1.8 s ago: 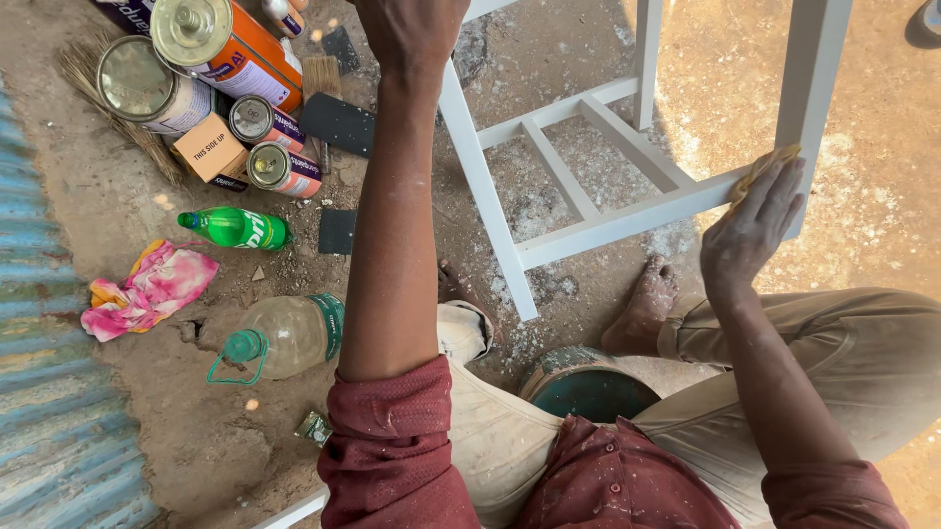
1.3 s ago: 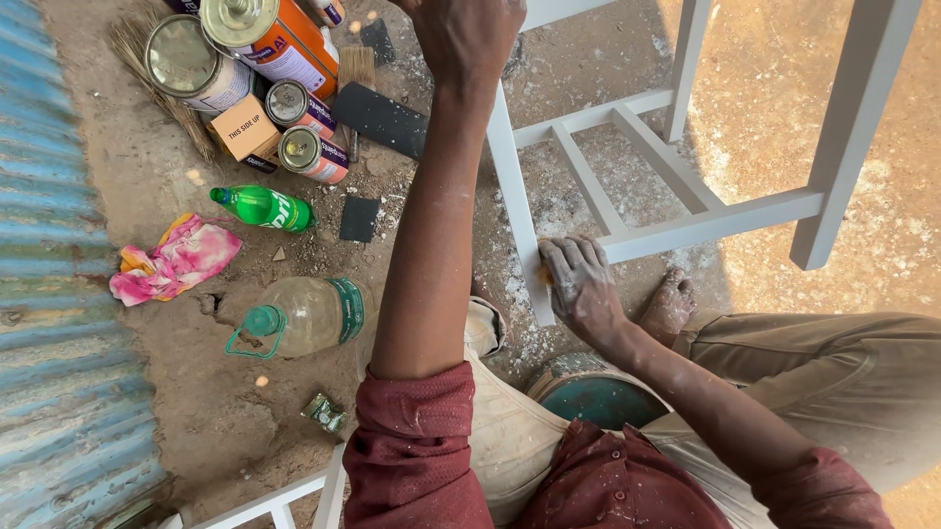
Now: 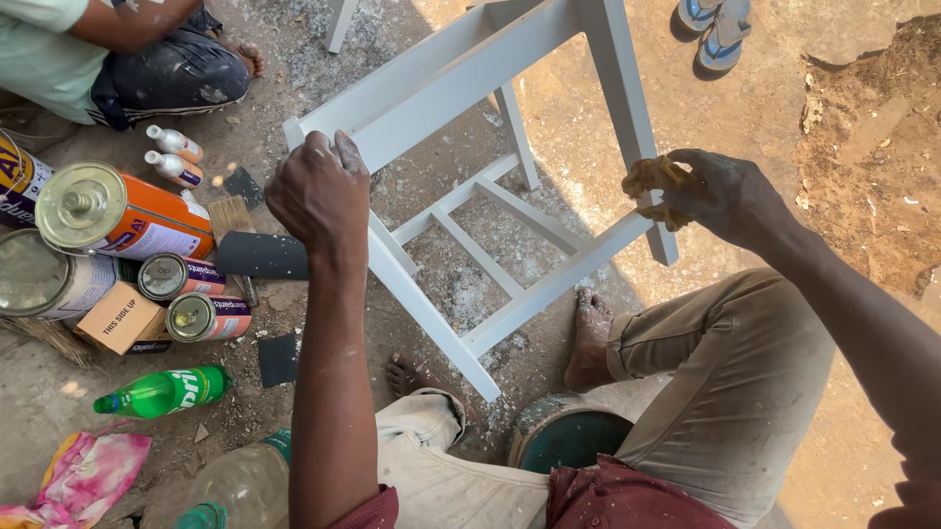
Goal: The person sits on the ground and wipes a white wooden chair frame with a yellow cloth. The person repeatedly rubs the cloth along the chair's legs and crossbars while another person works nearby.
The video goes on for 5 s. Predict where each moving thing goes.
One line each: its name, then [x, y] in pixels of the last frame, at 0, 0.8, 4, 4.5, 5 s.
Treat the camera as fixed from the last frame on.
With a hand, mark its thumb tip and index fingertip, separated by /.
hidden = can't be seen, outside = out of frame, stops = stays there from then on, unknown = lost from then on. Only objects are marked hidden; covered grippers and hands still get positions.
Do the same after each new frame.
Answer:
white wooden chair frame: [500, 195] [482, 186] hidden hidden [517, 188]
yellow cloth: [657, 191] [604, 206] [519, 471] [488, 409] [486, 407]
left hand: [342, 151]/[327, 155] [386, 187]/[359, 133] unknown
right hand: [662, 195]/[660, 168] [630, 249]/[608, 230] [517, 445]/[511, 431] [507, 445]/[499, 411] [514, 434]/[494, 410]

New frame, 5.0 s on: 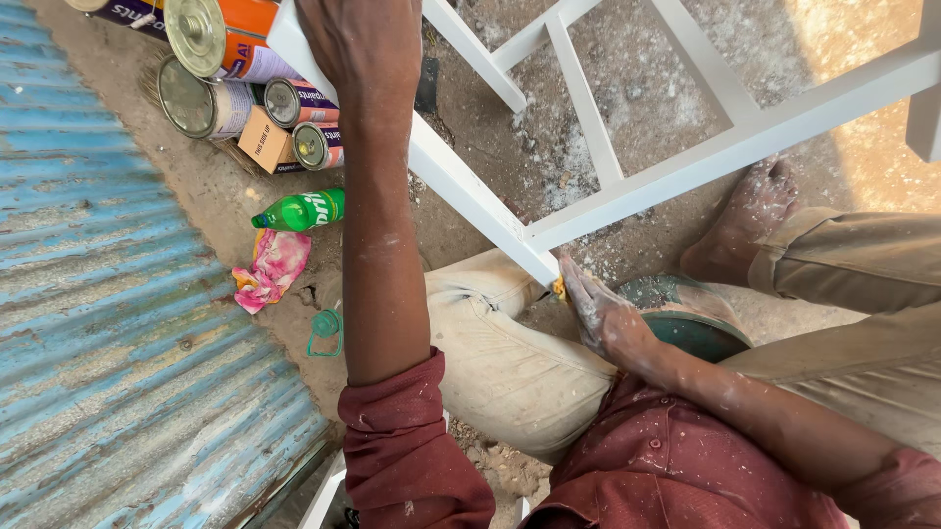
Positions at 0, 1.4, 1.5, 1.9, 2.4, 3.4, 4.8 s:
white wooden chair frame: [669, 29] [592, 25] [596, 21] [605, 10] [603, 9] [613, 1] [617, 4]
yellow cloth: [559, 287] [604, 277] [615, 278] [617, 271] [609, 271] [617, 271] [622, 287]
right hand: [578, 320]/[566, 292] [607, 264]/[600, 260] [606, 259]/[601, 271] [613, 242]/[608, 245] [608, 252]/[604, 243] [609, 251]/[603, 247] [605, 249]/[602, 268]

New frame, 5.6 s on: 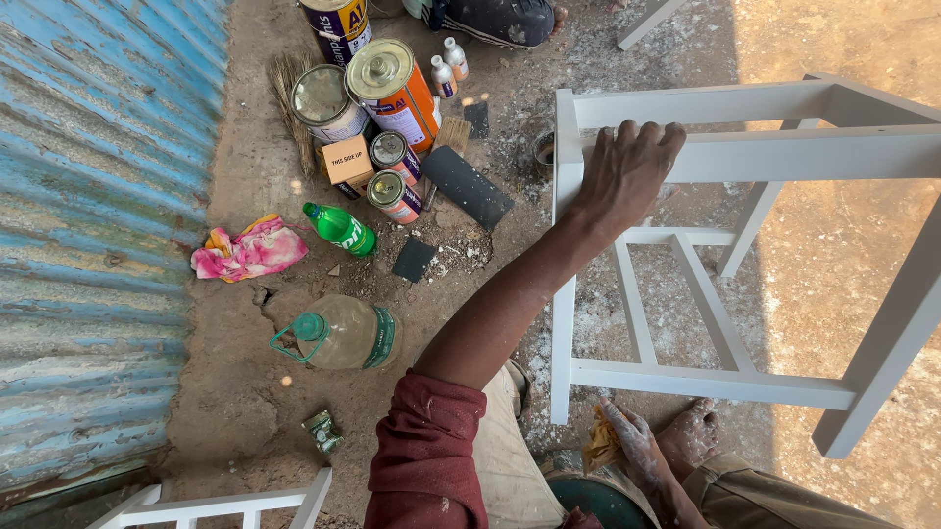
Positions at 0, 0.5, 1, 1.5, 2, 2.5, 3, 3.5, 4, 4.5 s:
left hand: [649, 166]/[670, 130] [648, 162]/[668, 129] [649, 167]/[669, 128] [649, 174]/[669, 129] [643, 164]/[667, 130] [642, 166]/[665, 132] [640, 166]/[665, 131] [643, 165]/[665, 132] [665, 194]/[663, 169] [663, 195]/[663, 169]
right hand: [609, 403]/[596, 413] [595, 415]/[586, 410] [597, 411]/[588, 408] [593, 415]/[585, 404] [592, 430]/[588, 398] [602, 413]/[593, 411] [615, 399]/[590, 402] [632, 397]/[601, 404] [625, 396]/[597, 398] [622, 399]/[595, 402]

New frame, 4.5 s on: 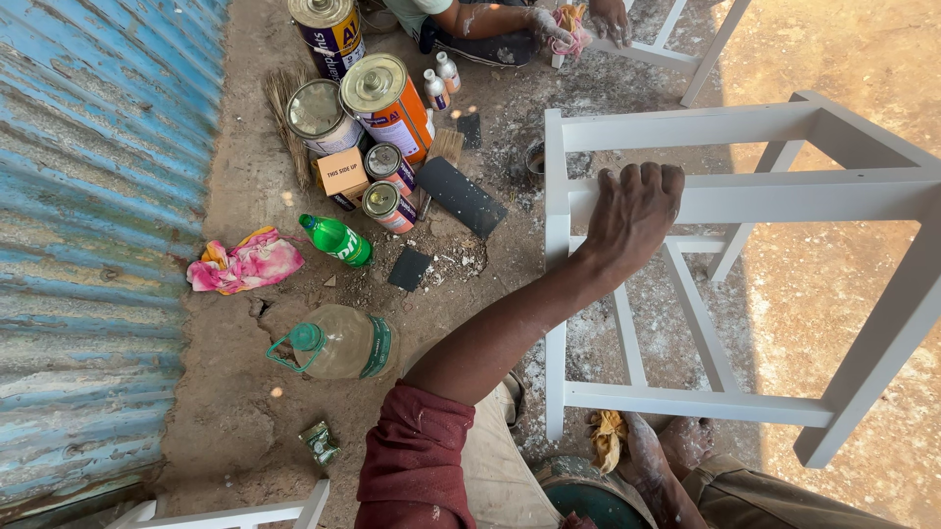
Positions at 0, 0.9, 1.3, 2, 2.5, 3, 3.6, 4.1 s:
white wooden chair frame: [723, 250] [712, 253] [712, 236] [695, 253] [716, 256] [690, 250] stops
yellow cloth: [607, 438] outside [935, 243] [803, 448] hidden hidden [850, 394] [842, 429]
left hand: [658, 201]/[656, 176] [639, 193]/[672, 141] [645, 185]/[672, 143] [631, 178]/[657, 125] [637, 209]/[667, 160] [629, 170]/[653, 117] [641, 166]/[654, 116] [635, 161]/[654, 107]
right hand: [624, 405]/[597, 408] outside [901, 266]/outside [824, 450]/[845, 443] [908, 266]/outside [817, 404]/[826, 369] [815, 413]/[850, 378] [807, 435]/[851, 420]

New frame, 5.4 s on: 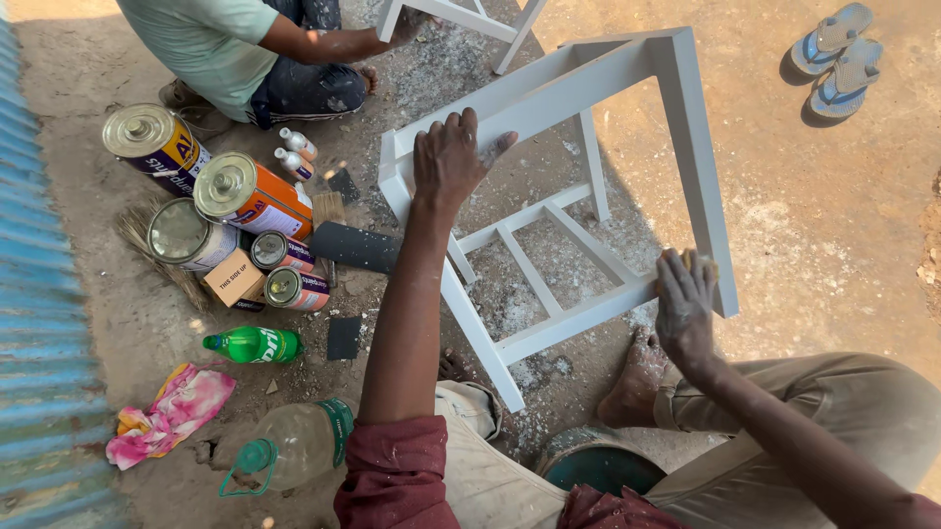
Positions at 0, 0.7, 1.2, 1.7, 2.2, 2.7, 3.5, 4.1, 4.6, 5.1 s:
white wooden chair frame: [551, 206] [551, 195] [558, 190] [566, 201] [554, 191] [523, 173] [538, 169] [546, 242] [542, 250] [544, 230]
yellow cloth: [701, 269] [646, 98] [719, 134] [755, 251] [670, 286] [544, 297] [534, 279] [626, 308] [614, 443] [546, 312]
left hand: [514, 143]/[468, 128] [521, 148]/[486, 147] [516, 155]/[470, 144] [539, 176]/[482, 174] [543, 181]/[487, 174] [527, 163]/[489, 175] [503, 147]/[497, 165] [535, 200]/[487, 217] [524, 171]/[470, 140] [536, 222]/[492, 241]
right hand: [669, 285]/[662, 258] [647, 123]/[648, 77] [710, 154]/[719, 119] [775, 237]/[767, 226] [684, 288]/[678, 261] [537, 301]/[530, 292] [536, 282]/[523, 271] [633, 295]/[618, 291] [616, 425]/[605, 417] [547, 318]/[550, 295]

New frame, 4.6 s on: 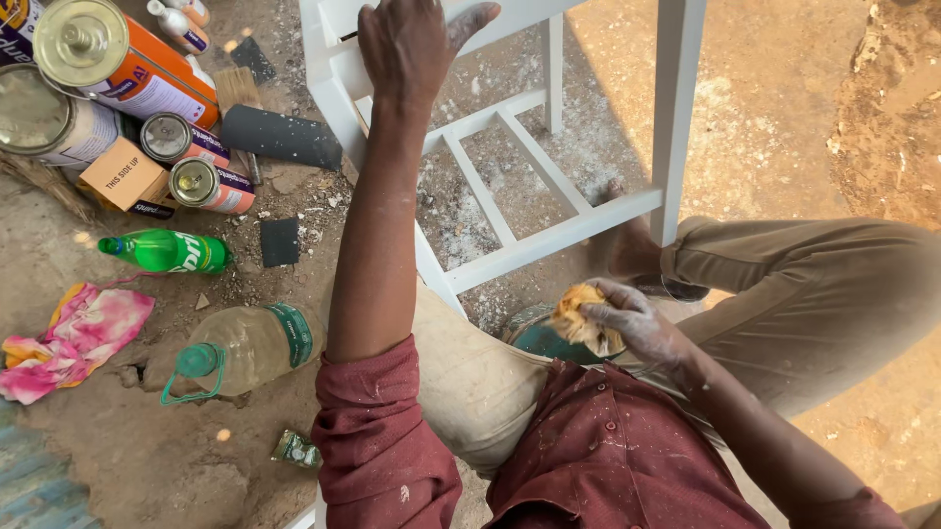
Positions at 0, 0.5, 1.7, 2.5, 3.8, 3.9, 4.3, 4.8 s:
white wooden chair frame: [509, 121] [518, 91] [488, 56] [482, 51] [490, 78] [502, 84] [486, 77] [447, 63]
yellow cloth: [582, 317] [502, 200] [542, 186] hidden hidden hidden [565, 219] hidden
left hand: [491, 15]/outside [509, 80]/[453, 108] [473, 37]/[446, 59] [460, 38]/[444, 59] [532, 37]/[477, 67] [496, 32]/[470, 62] [536, 41]/[470, 70] [494, 31]/[445, 65]
right hand: [586, 300]/[571, 295] [505, 206]/[504, 182] [556, 197]/[538, 183] [539, 158]/[536, 158] [544, 182]/[552, 184] [567, 216]/[578, 218] [548, 200]/[548, 196] [509, 123]/[513, 120]

